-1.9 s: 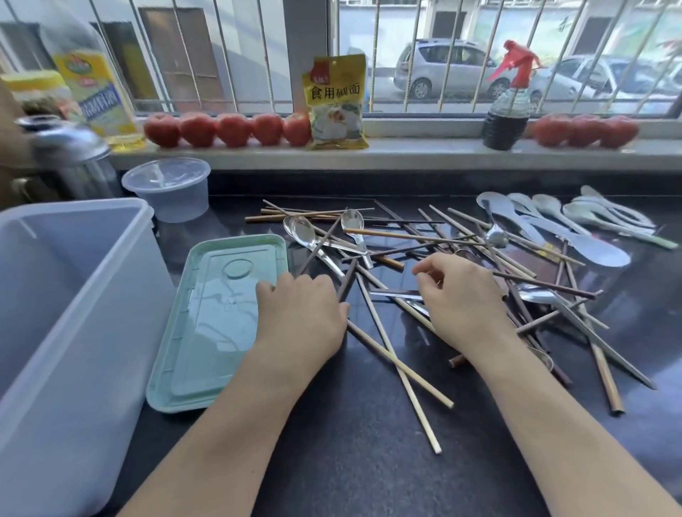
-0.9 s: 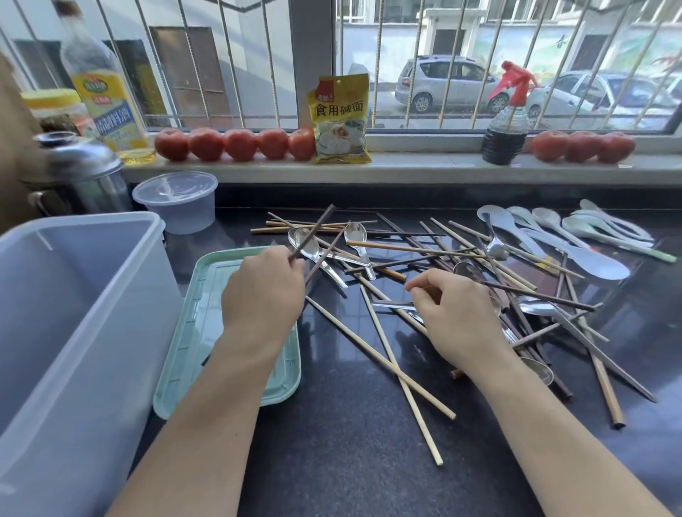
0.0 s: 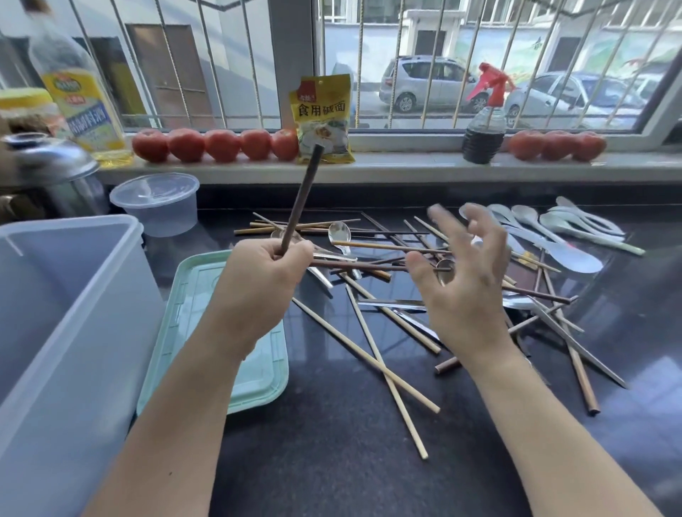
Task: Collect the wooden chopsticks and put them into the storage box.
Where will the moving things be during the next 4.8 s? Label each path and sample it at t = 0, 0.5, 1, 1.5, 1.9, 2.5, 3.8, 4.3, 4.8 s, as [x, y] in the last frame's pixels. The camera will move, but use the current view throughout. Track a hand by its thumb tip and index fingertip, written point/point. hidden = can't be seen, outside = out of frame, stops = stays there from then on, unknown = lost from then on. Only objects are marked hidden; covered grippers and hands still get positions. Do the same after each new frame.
dark wooden chopstick: [282, 250] [325, 312] [282, 314] [334, 349] [323, 334] stops
dark wooden chopstick: [323, 266] [332, 271] [280, 311] [327, 348] [292, 294] stops
bunch of light wooden chopsticks: [379, 365] [379, 365] [372, 342] [432, 281] [352, 310] [312, 242] [347, 290] [347, 291] [330, 288]
left hand: [311, 242]/[294, 273] [316, 261]/[341, 274] [276, 289]/[270, 275] [320, 307]/[316, 255] [323, 254]/[344, 266] [309, 228]/[332, 240] [347, 270]/[366, 267] [350, 274]/[370, 269] [335, 273]/[352, 267]
right hand: [416, 250]/[429, 215] [337, 286]/[337, 317] [373, 350]/[366, 335] [421, 274]/[403, 265] [347, 308]/[334, 315] [409, 320]/[411, 321] [513, 259]/[515, 264] [528, 244]/[530, 247] [367, 323]/[368, 336]

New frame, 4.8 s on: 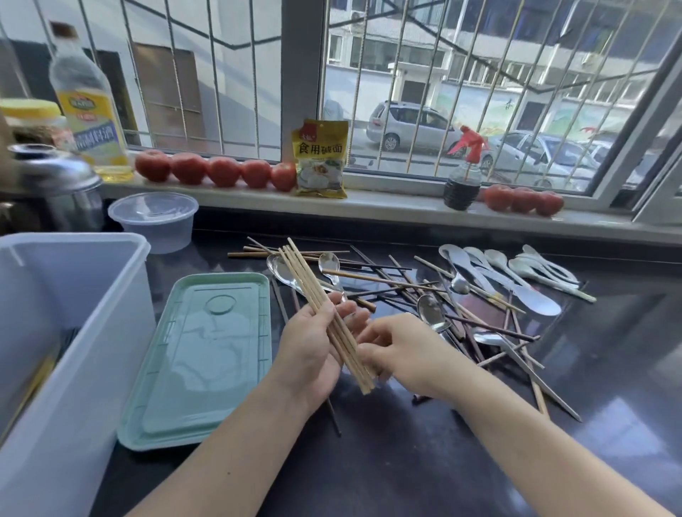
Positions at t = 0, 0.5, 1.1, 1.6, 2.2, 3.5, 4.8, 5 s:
bunch of light wooden chopsticks: [328, 316] [338, 310] [347, 326] [348, 326] [341, 319] [385, 298] [201, 409] [232, 385]
left hand: [328, 301]/[344, 297] [343, 298]/[357, 292] [350, 307]/[367, 305] [358, 309]/[375, 299] [348, 307]/[362, 294] [387, 319]/[402, 324] [242, 432]/[237, 469] [253, 441]/[245, 471]
right hand: [356, 350]/[356, 362] [473, 305]/[478, 313] [426, 246]/[417, 237] [368, 326]/[355, 287] [494, 278]/[490, 274] [428, 245]/[406, 239] [170, 309]/[165, 306] [173, 213]/[150, 258]

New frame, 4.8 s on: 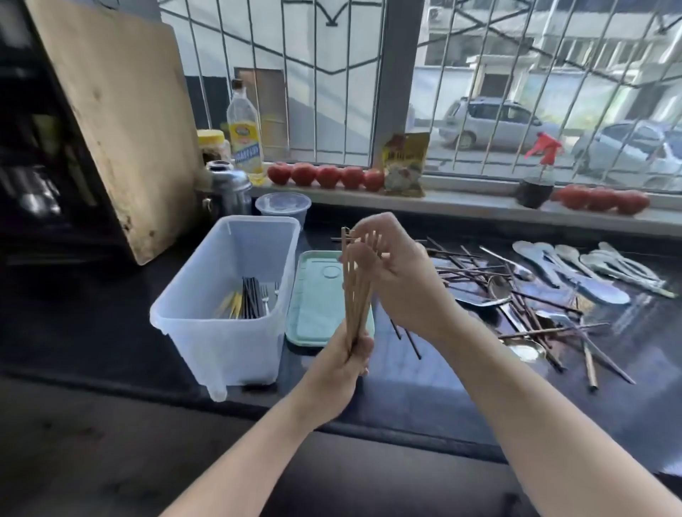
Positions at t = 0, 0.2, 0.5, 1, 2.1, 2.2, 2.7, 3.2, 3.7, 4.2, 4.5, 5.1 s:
bunch of light wooden chopsticks: [356, 304] [361, 304] [360, 311] [324, 271] [164, 252] [183, 244] [136, 246] [168, 236] [160, 251] [198, 235] [146, 254] [208, 242]
left hand: [368, 330]/[366, 348] [375, 335]/[369, 351] [378, 334]/[371, 348] [339, 223]/[337, 245] [161, 208]/[185, 208] [181, 199]/[203, 202] [127, 202]/[145, 200] [149, 192]/[177, 190] [141, 196]/[166, 207] [177, 181]/[209, 188] [122, 203]/[146, 212] [181, 190]/[208, 191]
right hand: [353, 246]/[352, 244] [372, 198]/[348, 220] [314, 198]/[314, 244] [349, 129]/[328, 154] [212, 183]/[222, 205] [185, 173]/[191, 200] [243, 213]/[249, 227] [191, 228]/[200, 249] [250, 270]/[252, 289] [182, 231]/[196, 250] [259, 266]/[261, 284] [190, 236]/[197, 250]

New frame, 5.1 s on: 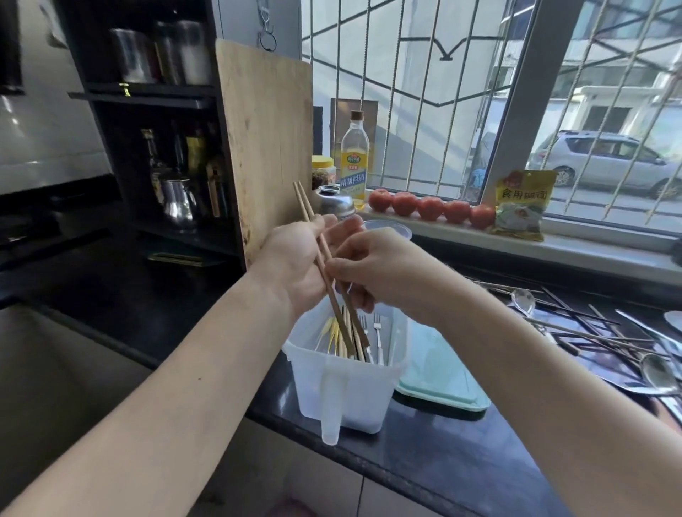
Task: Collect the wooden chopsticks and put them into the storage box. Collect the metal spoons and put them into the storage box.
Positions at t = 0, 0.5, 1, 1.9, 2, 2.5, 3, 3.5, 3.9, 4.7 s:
bunch of light wooden chopsticks: [328, 269] [353, 336] stops
bunch of metal spoons: [492, 305] [492, 305] [492, 305] [492, 305] [492, 305] [492, 305] [496, 309] [474, 288] [458, 299] [433, 289]
left hand: [323, 219]/[344, 221] [291, 236]/[308, 237] [322, 239]/[330, 241] [412, 236]/[423, 217] [465, 277]/[479, 259] [514, 334]/[522, 335] [497, 314]/[509, 319] [494, 297]/[508, 298] [483, 304]/[492, 299] [443, 287]/[468, 300]
right hand: [329, 266]/[333, 280] [357, 312]/[366, 323] [377, 277]/[384, 295] [463, 296]/[451, 299] [523, 335]/[508, 337] [622, 387]/[610, 384] [556, 322]/[552, 337] [519, 314]/[513, 338] [544, 303]/[529, 326] [527, 324]/[528, 333]

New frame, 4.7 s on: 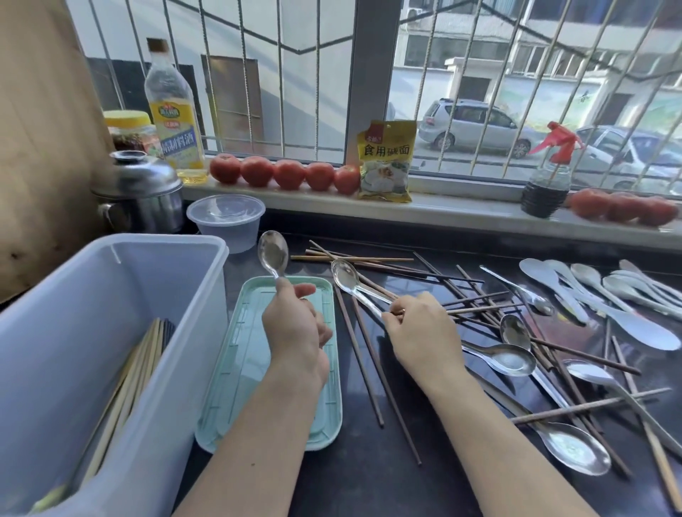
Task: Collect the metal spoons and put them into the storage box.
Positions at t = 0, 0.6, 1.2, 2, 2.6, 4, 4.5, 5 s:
bunch of metal spoons: [281, 279] [331, 281] [344, 290] [318, 286] [323, 285] [339, 295] [348, 299] [387, 320]
left hand: [282, 278]/[315, 290] [329, 287]/[352, 287] [347, 289]/[369, 282] [324, 284]/[342, 284] [322, 293]/[337, 290] [347, 292]/[359, 291] [358, 298]/[366, 304] [401, 328]/[408, 340]
right hand: [390, 304]/[393, 314] [403, 296]/[404, 309] [372, 316]/[374, 336] [411, 305]/[395, 317] [384, 284]/[382, 285] [384, 330]/[376, 342] [487, 287]/[469, 295] [587, 448]/[593, 445]

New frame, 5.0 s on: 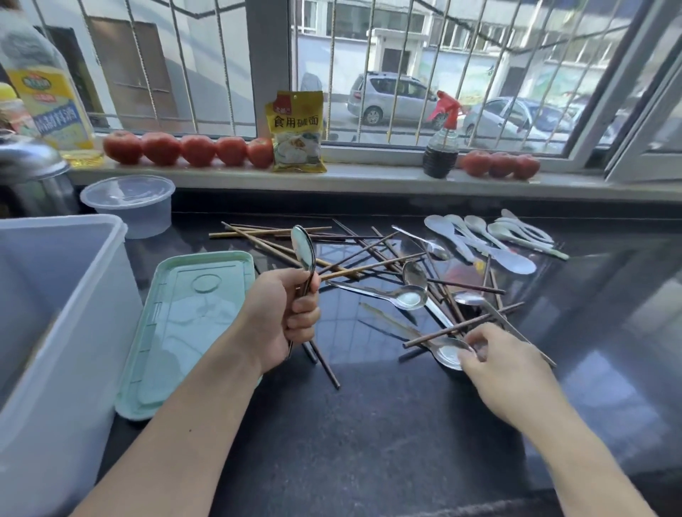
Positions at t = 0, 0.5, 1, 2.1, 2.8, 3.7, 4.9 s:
bunch of metal spoons: [305, 279] [324, 275] [342, 281] [339, 346] [311, 316] [320, 327] [332, 330]
left hand: [310, 281]/[314, 289] [331, 262]/[341, 291] [341, 267]/[357, 283] [348, 268]/[372, 265] [287, 244]/[307, 261] [310, 252]/[329, 247] [337, 255]/[355, 227]
right hand: [460, 351]/[465, 348] [441, 287]/[433, 303] [353, 257]/[339, 267] [343, 277]/[352, 306] [506, 286]/[493, 292] [324, 303]/[300, 309] [340, 259]/[345, 269]

